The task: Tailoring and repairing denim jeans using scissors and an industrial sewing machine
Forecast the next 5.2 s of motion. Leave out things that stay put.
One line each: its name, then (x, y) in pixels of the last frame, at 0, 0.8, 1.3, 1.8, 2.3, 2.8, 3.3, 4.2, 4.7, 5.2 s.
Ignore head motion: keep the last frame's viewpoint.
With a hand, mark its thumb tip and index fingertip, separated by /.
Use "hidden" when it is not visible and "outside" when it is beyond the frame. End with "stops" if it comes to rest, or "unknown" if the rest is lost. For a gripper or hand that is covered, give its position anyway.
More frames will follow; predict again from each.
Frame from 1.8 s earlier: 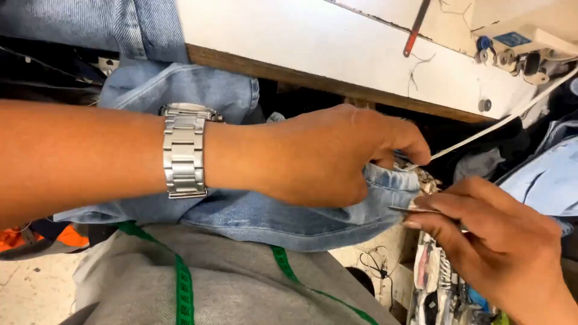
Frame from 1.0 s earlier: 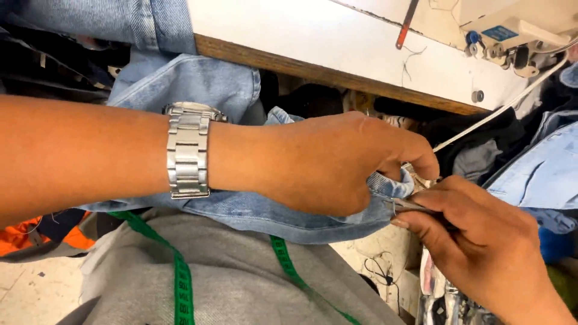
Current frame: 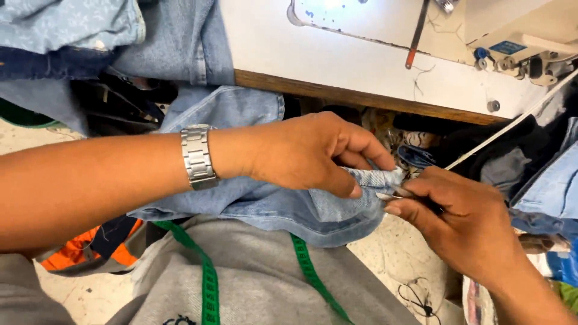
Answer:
light blue ripped jeans: (239, 110) (225, 191) (232, 194) (229, 197) (240, 138) (224, 186) (229, 96) (214, 127) (236, 119) (237, 132)
blue and grey scissors: (414, 197) (456, 165) (469, 159) (453, 160) (512, 116) hidden hidden (424, 240) (475, 202) (423, 192)
left hand: (358, 198)/(394, 174) (384, 191)/(389, 187) (370, 175)/(384, 183) (351, 157)/(341, 161) (284, 64)/(302, 19) (345, 176)/(354, 172) (360, 160)/(375, 159) (334, 182)/(325, 168) (340, 173)/(317, 179) (374, 193)/(361, 200)
right hand: (391, 209)/(400, 194) (400, 211)/(389, 189) (412, 177)/(427, 181) (392, 193)/(403, 183) (444, 165)/(442, 156) (411, 190)/(408, 188) (414, 166)/(424, 169) (421, 191)/(422, 209) (401, 197)/(402, 206) (378, 199)/(378, 203)

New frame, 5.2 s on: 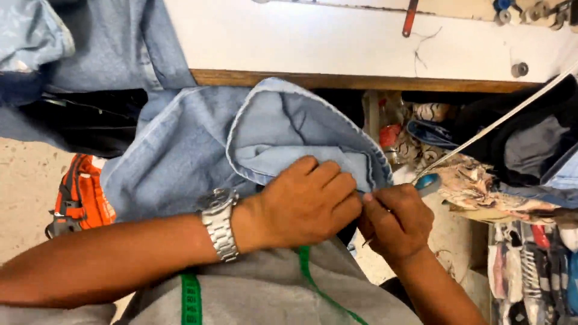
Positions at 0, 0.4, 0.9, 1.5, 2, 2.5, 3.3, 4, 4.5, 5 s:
light blue ripped jeans: (194, 140) (195, 140) (184, 149) (188, 147) (194, 146) (192, 118) (215, 197) (209, 175) (220, 179) (231, 202)
blue and grey scissors: (420, 188) (421, 193) (423, 190) (406, 188) (413, 204) (392, 223) (424, 183) (443, 190) (451, 197) (458, 169)
left hand: (358, 197)/(344, 204) (347, 193)/(347, 190) (330, 206)/(317, 212) (328, 224)/(313, 226) (351, 236)/(327, 217) (364, 138)/(372, 152) (371, 155)/(376, 131) (330, 138)/(349, 128) (365, 119)/(335, 128) (300, 132)/(305, 139)
right hand: (368, 198)/(369, 202) (363, 197)/(362, 199) (368, 190)/(378, 206) (368, 193)/(370, 211) (384, 173)/(394, 193) (375, 181)/(410, 195) (388, 167)/(396, 144) (415, 169)/(410, 166) (425, 164)/(430, 151) (419, 125)/(427, 117)

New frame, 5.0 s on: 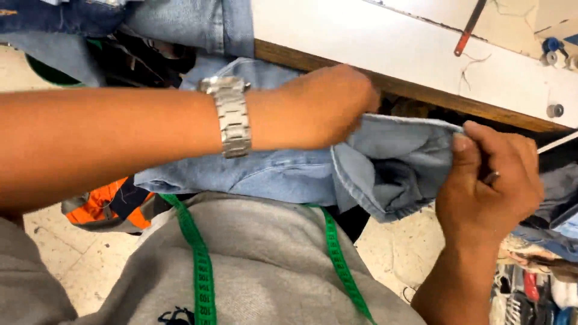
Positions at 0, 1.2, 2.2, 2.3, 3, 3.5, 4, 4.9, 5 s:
light blue ripped jeans: (262, 172) (227, 100) (215, 98) (216, 96) (242, 105) (233, 96) (203, 81) (217, 157) (209, 164)
blue and grey scissors: (491, 178) hidden (553, 131) (550, 126) hidden hidden hidden outside outside
left hand: (341, 119)/(345, 127) (338, 162)/(368, 154) (321, 136)/(338, 138) (334, 150)/(345, 146) (371, 175)/(356, 172) (358, 141)/(353, 133) (328, 73)/(316, 78) (344, 167)/(264, 133) (314, 155)/(249, 129)
right hand: (462, 131)/(470, 125) (386, 143)/(379, 137) (518, 83)/(527, 74) (518, 80)/(528, 70) (486, 57)/(483, 56) (485, 127)/(462, 113) (562, 163)/(543, 175) outside outside

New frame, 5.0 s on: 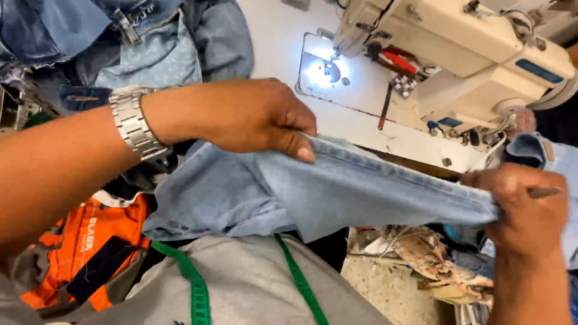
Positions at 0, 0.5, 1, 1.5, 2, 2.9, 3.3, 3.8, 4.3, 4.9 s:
light blue ripped jeans: (248, 176) (245, 183) (245, 191) (247, 201) (246, 203) (249, 153) (257, 157) (256, 153) (230, 166) (246, 163)
blue and grey scissors: (537, 193) (540, 185) (522, 203) (503, 221) (410, 298) (355, 246) (360, 234) (360, 266) (380, 213) (398, 167)
left hand: (314, 162)/(277, 151) (370, 157)/(349, 160) (368, 180)/(374, 195) (388, 202)/(382, 200) (391, 188)/(357, 203) (352, 187)/(344, 201) (357, 203)/(353, 217) (355, 205)/(351, 217) (338, 239)/(355, 226) (237, 168)/(241, 143)
right hand: (502, 187)/(483, 216) (510, 165)/(496, 205) (467, 213)/(466, 197) (416, 213)/(411, 200) (415, 315)/(407, 306) (362, 236)/(349, 232) (350, 226)/(353, 234) (351, 232)/(349, 232) (418, 232)/(417, 233) (371, 161)/(391, 153)

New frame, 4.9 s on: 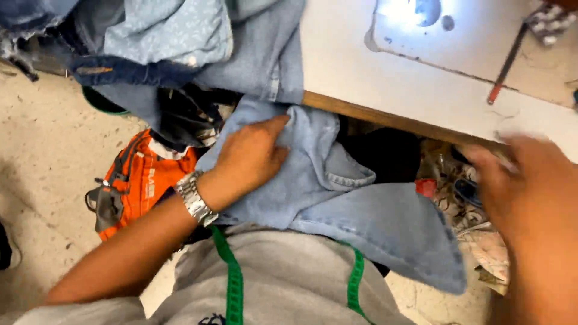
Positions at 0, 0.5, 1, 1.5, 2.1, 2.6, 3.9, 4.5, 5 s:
light blue ripped jeans: (294, 144) (241, 131) (192, 175) (192, 154) (241, 172) (246, 129) (271, 199) (339, 138) outside
blue and grey scissors: (506, 161) (518, 72) stops
left hand: (283, 151)/(288, 118) (258, 230)/(261, 226) (325, 289)/(368, 264) (321, 281)/(331, 291) (257, 265)/(229, 284) (327, 193)/(338, 202) outside (343, 263)/(326, 232) (420, 93)/(401, 88)
right hand: (465, 150)/(499, 139) (352, 150)/(344, 115) (329, 295)/(335, 271) (322, 273)/(328, 271) (421, 291)/(442, 299) outside/(415, 309) outside/(535, 248) outside outside

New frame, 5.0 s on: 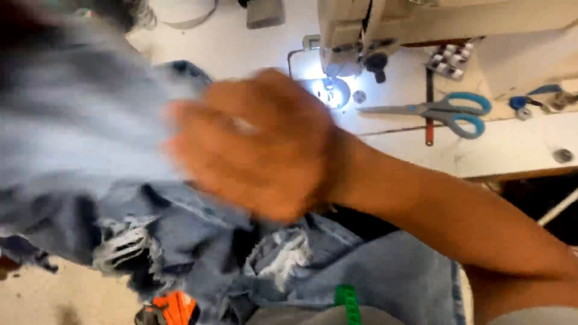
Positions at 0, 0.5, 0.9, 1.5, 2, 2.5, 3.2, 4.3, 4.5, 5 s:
light blue ripped jeans: (172, 203) (239, 136) (238, 142) (240, 144) (242, 139) (242, 143) (214, 125) (218, 195) (221, 193) (226, 194)
left hand: (325, 199)/(313, 195) (304, 92)/(306, 88) (304, 74)/(312, 58) (322, 76)/(314, 60) (317, 76)/(310, 65) (316, 74)/(311, 63) (327, 197)/(315, 136) (319, 84)/(319, 77) (319, 86)/(311, 80) (328, 101)/(326, 73)
right hand: (174, 139)/(179, 136) (330, 131)/(323, 132) (363, 132)/(335, 118) (353, 131)/(330, 125) (357, 132)/(332, 124) (359, 137)/(330, 127) (353, 134)/(337, 119) (336, 108)/(340, 92) (342, 98)/(346, 99) (347, 101)/(347, 100)

